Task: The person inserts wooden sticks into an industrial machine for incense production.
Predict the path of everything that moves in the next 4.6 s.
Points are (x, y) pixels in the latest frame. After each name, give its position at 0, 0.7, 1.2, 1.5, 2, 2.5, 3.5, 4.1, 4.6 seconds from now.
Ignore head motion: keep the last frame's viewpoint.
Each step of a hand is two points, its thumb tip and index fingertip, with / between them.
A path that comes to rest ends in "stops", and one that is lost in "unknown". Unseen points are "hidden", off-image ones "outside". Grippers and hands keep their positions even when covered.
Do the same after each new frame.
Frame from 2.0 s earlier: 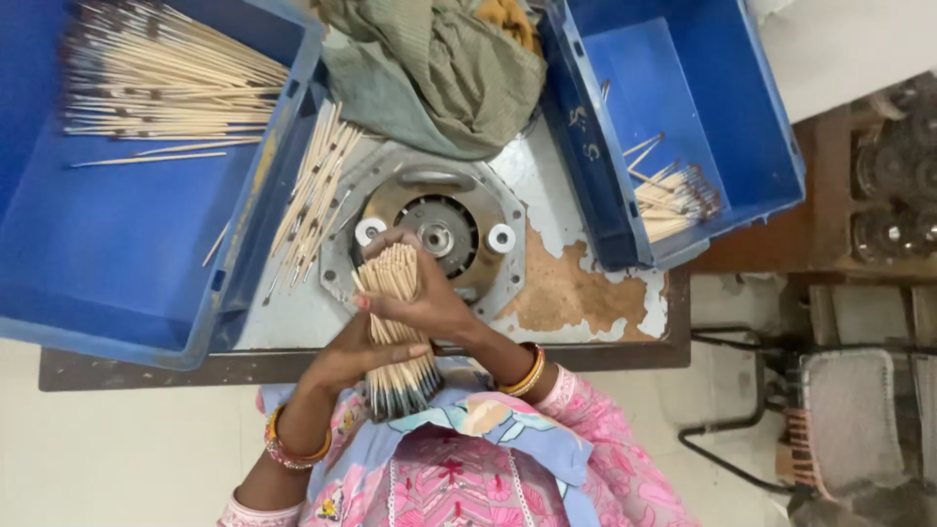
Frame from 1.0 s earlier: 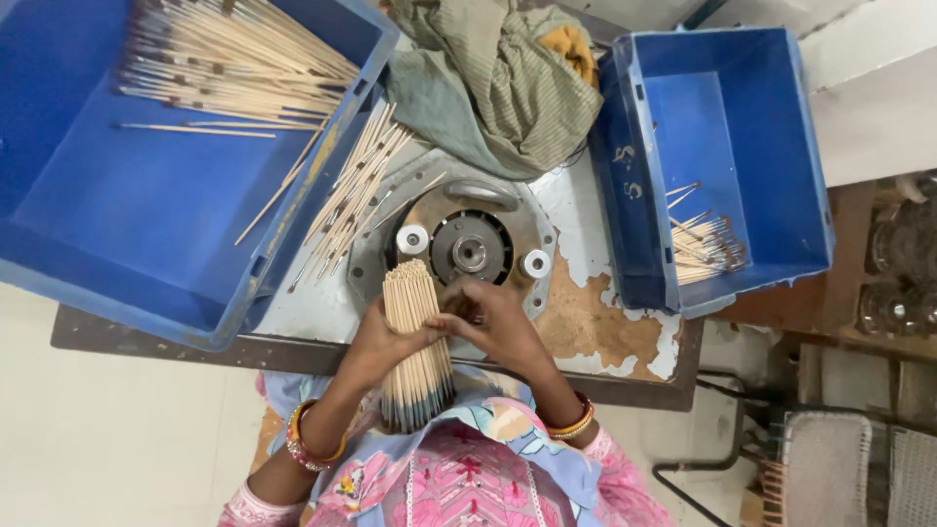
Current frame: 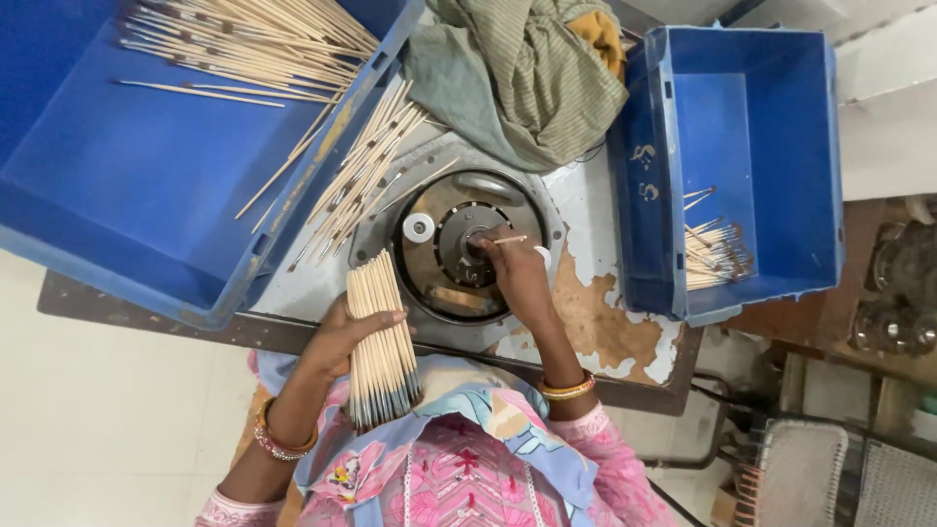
large bundle of dark-tipped wooden sticks: (379, 340) (387, 341) (397, 329) (372, 341) (402, 324) (371, 336) (397, 327) (369, 344) (395, 327)
small bunch of dark-tipped wooden sticks: (502, 242) (503, 250) (490, 301) (495, 256) (479, 298) (485, 245) (455, 293) (489, 251) (494, 253)
left hand: (394, 316)/(392, 299) (410, 318)/(407, 303) (434, 327)/(434, 289) (386, 304)/(387, 293) (434, 321)/(435, 279) (387, 315)/(382, 297) (431, 321)/(428, 287) (391, 324)/(383, 300) (423, 304)/(420, 290)
right hand: (486, 241)/(487, 238) (504, 259)/(506, 241) (495, 307)/(490, 293) (507, 270)/(504, 235) (489, 309)/(486, 288) (487, 253)/(484, 237) (472, 295)/(466, 282) (494, 258)/(490, 241) (515, 268)/(513, 250)

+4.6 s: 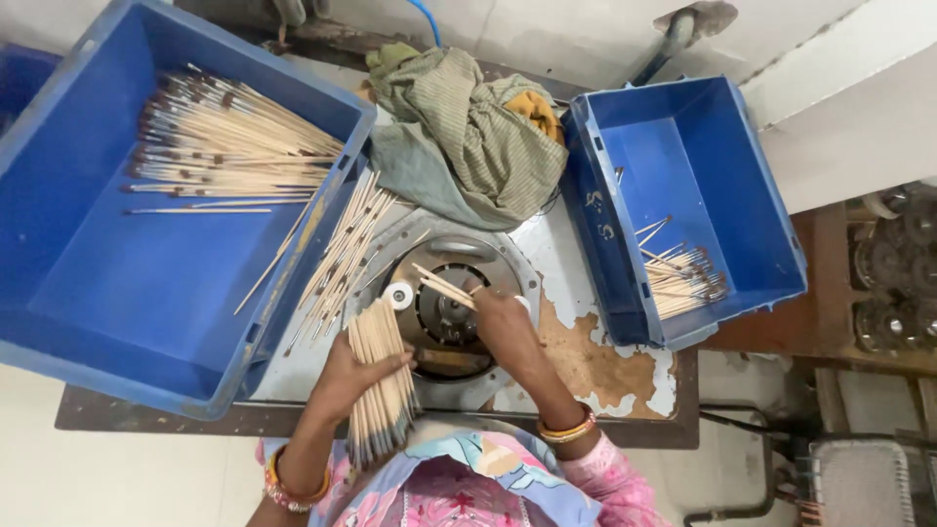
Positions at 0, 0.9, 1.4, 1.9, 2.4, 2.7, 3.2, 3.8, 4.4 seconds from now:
large bundle of dark-tipped wooden sticks: (379, 381) (366, 391) (379, 378) (360, 395) (379, 385) (363, 399) (373, 383) (378, 385) (375, 392)
small bunch of dark-tipped wooden sticks: (463, 299) (457, 296) (451, 339) (456, 300) (465, 304) (457, 306) (460, 296) (455, 338) (471, 308)
left hand: (402, 355)/(399, 343) (374, 352)/(371, 339) (416, 370)/(412, 334) (370, 372)/(374, 363) (399, 352)/(394, 337) (373, 376)/(375, 363) (393, 354)/(383, 343) (412, 378)/(408, 345) (393, 374)/(389, 355)
right hand: (484, 309)/(479, 293) (472, 304)/(465, 284) (463, 353)/(461, 336) (463, 310)/(458, 285) (489, 311)/(489, 297) (463, 308)/(458, 295) (479, 300)/(477, 290) (453, 357)/(449, 337) (460, 320)/(451, 297)

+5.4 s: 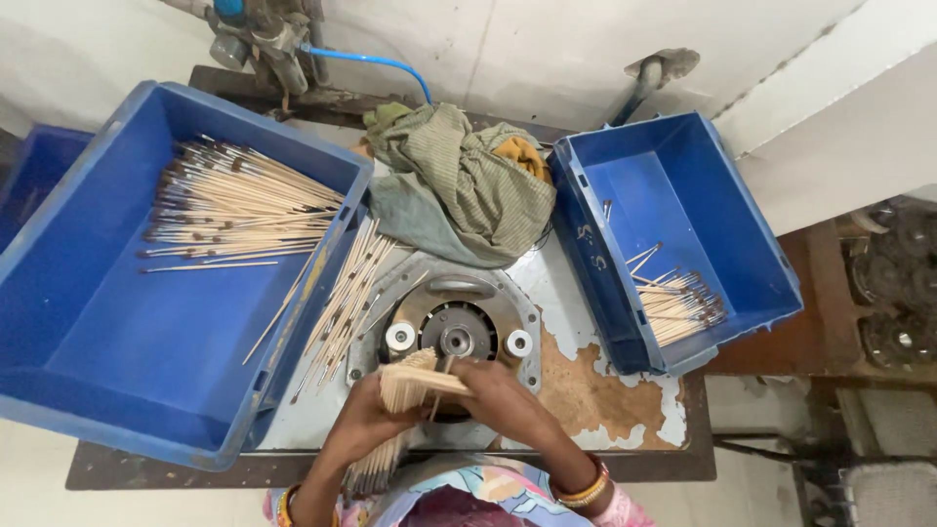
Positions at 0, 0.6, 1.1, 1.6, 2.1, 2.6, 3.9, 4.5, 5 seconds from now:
large bundle of dark-tipped wooden sticks: (389, 417) (375, 430) (382, 425) (386, 415) (373, 437) (379, 408) (379, 428) (373, 430) (385, 422)
small bunch of dark-tipped wooden sticks: (451, 385) (463, 349) (459, 336) (437, 389) (455, 339) (493, 329) (461, 347) (453, 336) (487, 342)
left hand: (424, 417)/(424, 375) (393, 407)/(385, 389) (405, 406)/(397, 379) (412, 412)/(411, 374) (384, 409)/(381, 393) (407, 393)/(392, 376) (396, 413)/(391, 395) (376, 400)/(381, 393) (414, 410)/(405, 383)
right hand: (454, 394)/(445, 370) (458, 361)/(451, 337) (478, 345)/(467, 315) (437, 394)/(444, 379) (471, 343)/(462, 324) (487, 351)/(484, 338) (451, 355)/(448, 335) (468, 345)/(460, 326) (460, 360)/(468, 350)

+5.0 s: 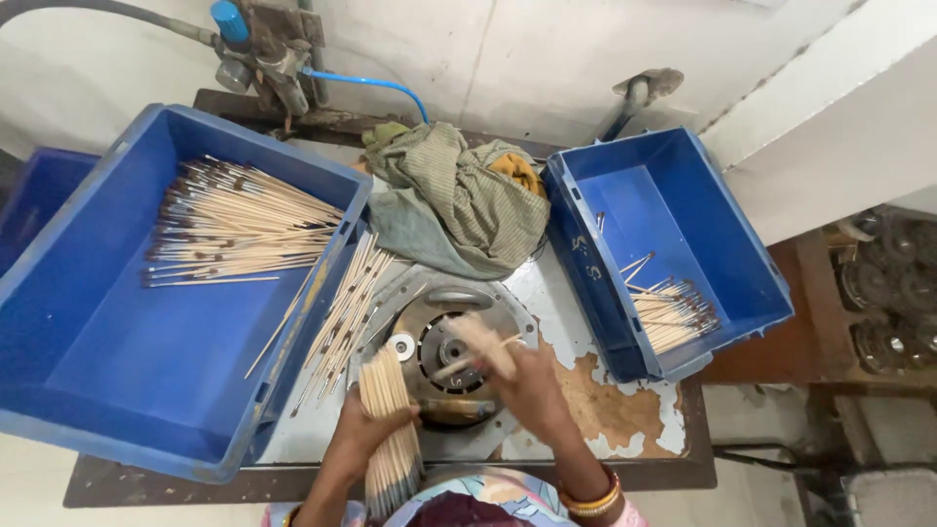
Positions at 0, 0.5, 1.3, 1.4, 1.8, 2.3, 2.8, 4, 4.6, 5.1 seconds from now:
small bunch of dark-tipped wooden sticks: (492, 351) (469, 344) (463, 345) (454, 368) (469, 354) (440, 402) (464, 347) (442, 409) (466, 352) (475, 352)
left hand: (420, 420)/(411, 394) (397, 417)/(390, 402) (394, 417)/(389, 402) (416, 417)/(408, 397) (415, 407)/(404, 392) (427, 422)/(420, 395) (389, 413)/(389, 406) (425, 422)/(420, 395) (397, 421)/(396, 410) (412, 407)/(405, 392)
right hand: (466, 370)/(474, 360) (462, 355)/(464, 337) (467, 361)/(461, 338) (446, 380)/(445, 355) (487, 359)/(476, 333) (440, 405)/(446, 389) (478, 355)/(469, 333) (442, 411)/(446, 394) (469, 363)/(465, 348) (488, 361)/(487, 338)

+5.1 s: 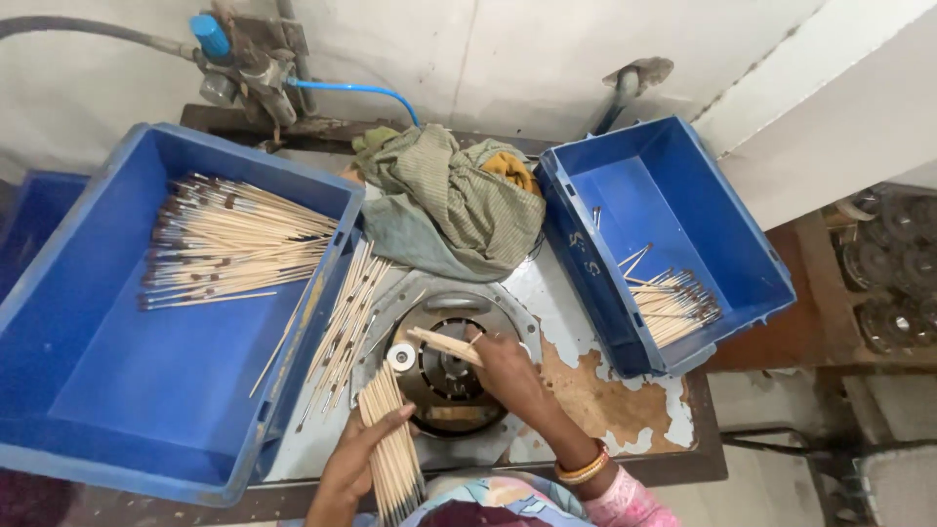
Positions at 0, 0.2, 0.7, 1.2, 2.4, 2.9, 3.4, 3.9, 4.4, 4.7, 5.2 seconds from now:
large bundle of dark-tipped wooden sticks: (391, 444) (379, 446) (387, 429) (387, 442) (372, 441) (357, 447) (388, 440) (404, 444) (362, 438) (358, 446) (364, 439)
small bunch of dark-tipped wooden sticks: (464, 351) (456, 349) (486, 353) (464, 352) (441, 371) (451, 348) (475, 360) (467, 363) (496, 375) (524, 358) (640, 285)
left hand: (405, 411)/(399, 396) (385, 423)/(387, 412) (413, 413)/(403, 399) (405, 422)/(397, 404) (403, 431)/(385, 395) (376, 415)/(372, 411) (406, 418)/(402, 405) (428, 429)/(422, 406) (380, 414)/(376, 405) (369, 426)/(366, 415) (378, 422)/(374, 405)
right hand: (478, 358)/(476, 336) (469, 359)/(462, 338) (470, 378)/(470, 355) (452, 366)/(448, 346) (424, 394)/(435, 384) (461, 356)/(453, 332) (450, 383)/(462, 380) (443, 380)/(452, 379) (478, 354)/(477, 361) (511, 400)/(509, 379) (632, 316)/(619, 300)

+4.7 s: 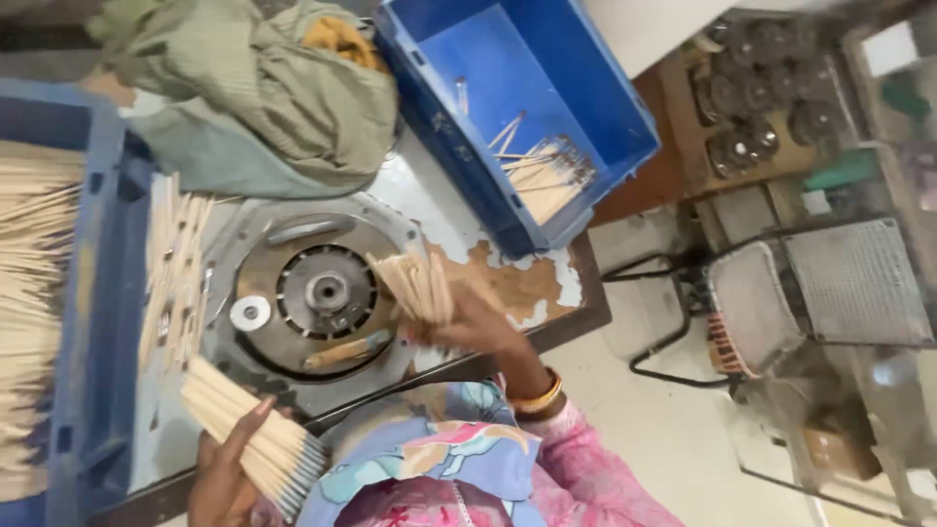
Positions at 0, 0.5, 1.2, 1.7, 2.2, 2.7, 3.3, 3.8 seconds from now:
large bundle of dark-tipped wooden sticks: (256, 436) (260, 430) (263, 442) (261, 447) (240, 417) (269, 433) (280, 442) (244, 416)
small bunch of dark-tipped wooden sticks: (420, 290) (526, 170) hidden hidden hidden hidden hidden hidden
few dark-tipped wooden sticks: hidden hidden (397, 284) (336, 288) (372, 282) (350, 286) (339, 302) (341, 265)
left hand: (262, 412)/(256, 398) (269, 408)/(260, 387) (253, 410)/(259, 397) (266, 420)/(262, 401) (276, 398)/(266, 379) (288, 415)/(276, 389) (274, 410)/(275, 393) (270, 390)/(266, 372)
right hand: (416, 339)/(409, 317) (524, 205)/(509, 192) (414, 258)/(410, 267) (321, 303)/(328, 299) (385, 275)/(377, 284) (329, 299)/(324, 309) (358, 304)/(348, 290) (351, 282)/(351, 278)

